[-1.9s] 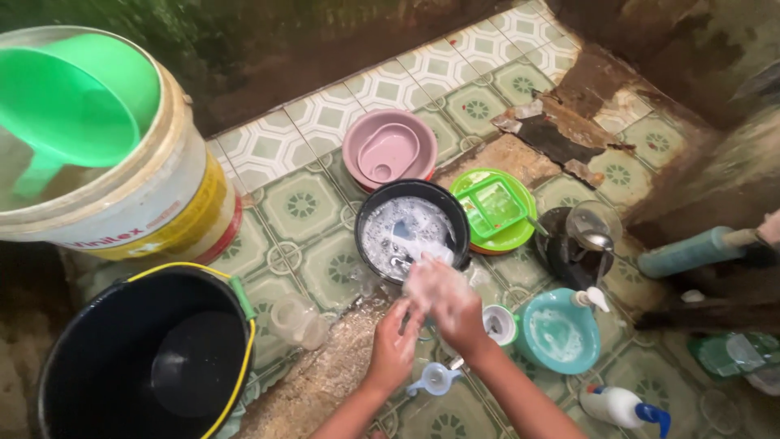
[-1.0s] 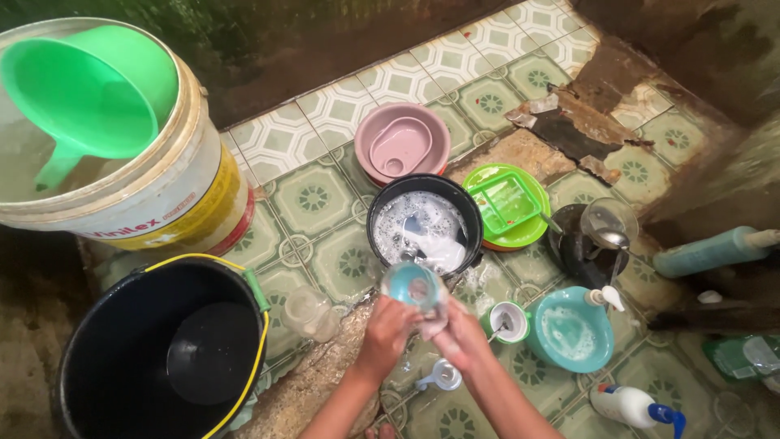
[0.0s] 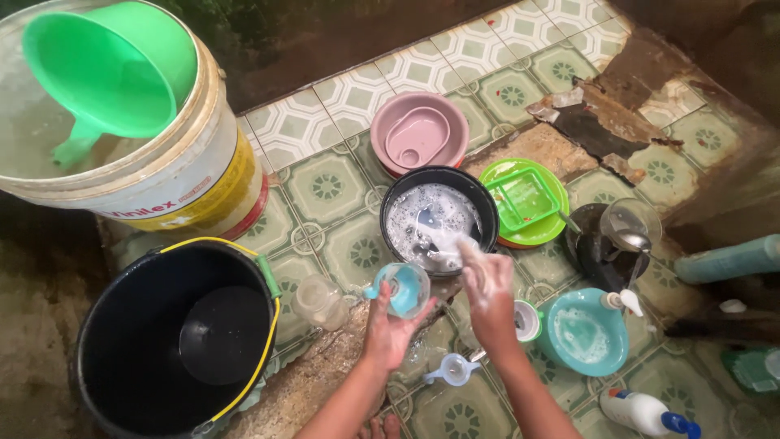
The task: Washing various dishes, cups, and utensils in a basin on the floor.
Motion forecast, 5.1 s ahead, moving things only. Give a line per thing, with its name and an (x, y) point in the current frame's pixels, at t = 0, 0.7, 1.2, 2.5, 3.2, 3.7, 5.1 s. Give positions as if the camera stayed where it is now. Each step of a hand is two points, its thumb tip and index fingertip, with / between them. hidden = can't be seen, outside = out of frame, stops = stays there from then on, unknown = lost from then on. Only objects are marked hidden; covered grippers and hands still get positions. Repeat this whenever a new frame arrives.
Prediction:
teal sippy cup lid: (401, 289) (403, 272) (421, 287) (410, 305) (400, 331) (393, 350) (393, 350)
soapy pinkish dishcloth: (473, 259) (426, 292) (442, 297) (425, 325) (392, 350) (462, 344) (451, 233)
white plastic rice paddle: (448, 246) (448, 246) (448, 246) (448, 246) (448, 246) (448, 246) (449, 220)
left hand: (385, 287)/(404, 271) (410, 282)/(403, 258) (433, 307)/(413, 263) (417, 309)/(412, 288) (413, 284)/(403, 284) (416, 243)/(419, 236) (427, 253)/(436, 272)
right hand: (458, 273)/(454, 253) (416, 325)/(417, 284) (451, 315)/(434, 281) (421, 313)/(415, 308) (395, 356)/(393, 347) (458, 351)/(455, 336) (447, 247)/(438, 224)

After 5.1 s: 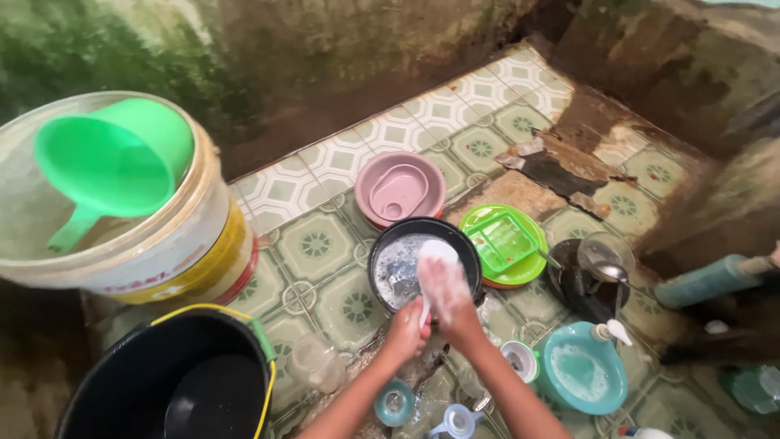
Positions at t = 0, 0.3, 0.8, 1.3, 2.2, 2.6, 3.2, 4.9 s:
soapy pinkish dishcloth: (439, 278) (421, 287) (430, 253) (438, 275) (473, 241) (439, 296) (464, 258) (418, 294)
white plastic rice paddle: (435, 266) (419, 268) (421, 287) (423, 271) (438, 279) (426, 263) (436, 275) (415, 240)
left hand: (418, 300)/(429, 318) (408, 303)/(421, 317) (414, 308)/(421, 327) (408, 307)/(419, 332) (408, 316)/(416, 337) (414, 311)/(410, 308) (420, 322)/(415, 308) (392, 290)/(374, 287)
right hand: (436, 291)/(425, 270) (427, 291)/(413, 267) (427, 260)/(432, 230) (433, 274)/(423, 266) (461, 250)/(449, 243) (447, 276)/(426, 263) (457, 253)/(438, 247) (410, 286)/(397, 283)

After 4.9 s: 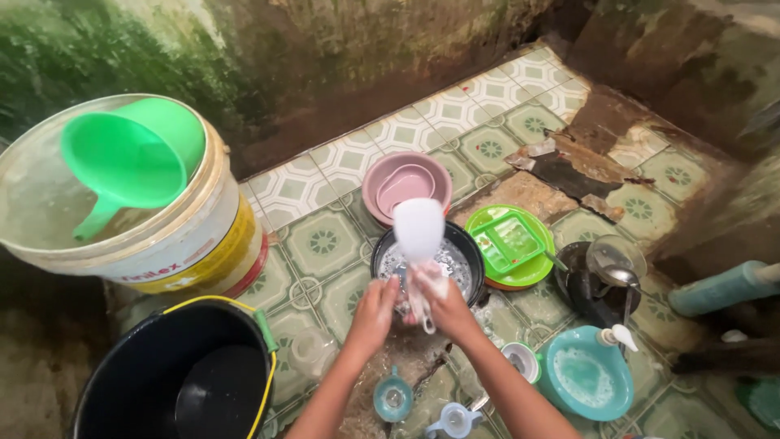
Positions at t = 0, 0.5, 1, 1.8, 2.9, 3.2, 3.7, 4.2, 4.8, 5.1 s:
soapy pinkish dishcloth: (423, 289) (406, 311) (414, 330) (493, 308) (505, 313) (506, 312) (468, 286) (458, 280) stops
white plastic rice paddle: (419, 235) (376, 253) (364, 288) (392, 394) (399, 392) stops
metal spoon: hidden hidden hidden hidden hidden hidden (427, 255) (445, 305) (442, 307) (438, 303)
left hand: (397, 285)/(380, 282) (392, 264)/(405, 261) (399, 293)/(408, 282) (377, 420)/(375, 376) (412, 287)/(413, 286) (397, 271)/(400, 265) (418, 278)/(417, 278) (445, 316)/(446, 315) (440, 313)/(448, 323) (433, 333)/(441, 339)
right hand: (414, 281)/(403, 278) (407, 300)/(390, 304) (420, 331)/(409, 311) (491, 305)/(481, 300) (504, 307)/(492, 295) (504, 306)/(494, 292) (473, 286)/(459, 273) (458, 274)/(449, 266) (456, 280)/(451, 262) (454, 288)/(451, 270)

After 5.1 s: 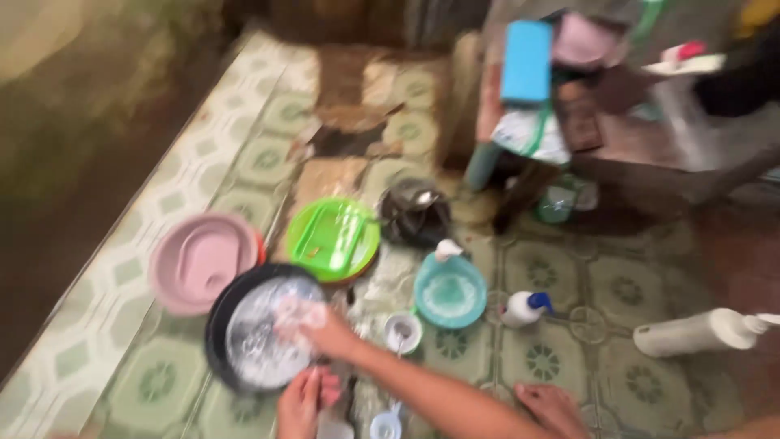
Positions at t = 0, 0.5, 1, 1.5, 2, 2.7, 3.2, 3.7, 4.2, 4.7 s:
soapy pinkish dishcloth: (297, 317) (287, 332) (291, 329) (290, 334) (289, 335) (291, 323) (290, 315) (284, 319) (272, 352) (270, 377)
metal spoon: (294, 346) (287, 345) (296, 344) (294, 346) (293, 347) (310, 353) (315, 349) (318, 354) (262, 337) (238, 363)
left hand: (314, 369)/(327, 366) (305, 367)/(319, 366) (311, 369)/(325, 367) (316, 370)/(328, 372) (317, 369)/(328, 371) (319, 369)/(330, 376) (326, 371)/(335, 381) (328, 376)/(339, 384) (294, 372)/(307, 376) (243, 373)/(253, 364)
right hand: (297, 322)/(283, 308) (282, 331)/(268, 332) (284, 323)/(268, 325) (282, 326)/(267, 328) (282, 329)/(267, 333) (284, 318)/(270, 314) (289, 314)/(268, 303) (288, 321)/(262, 311) (272, 348)/(250, 342) (260, 385)/(252, 385)

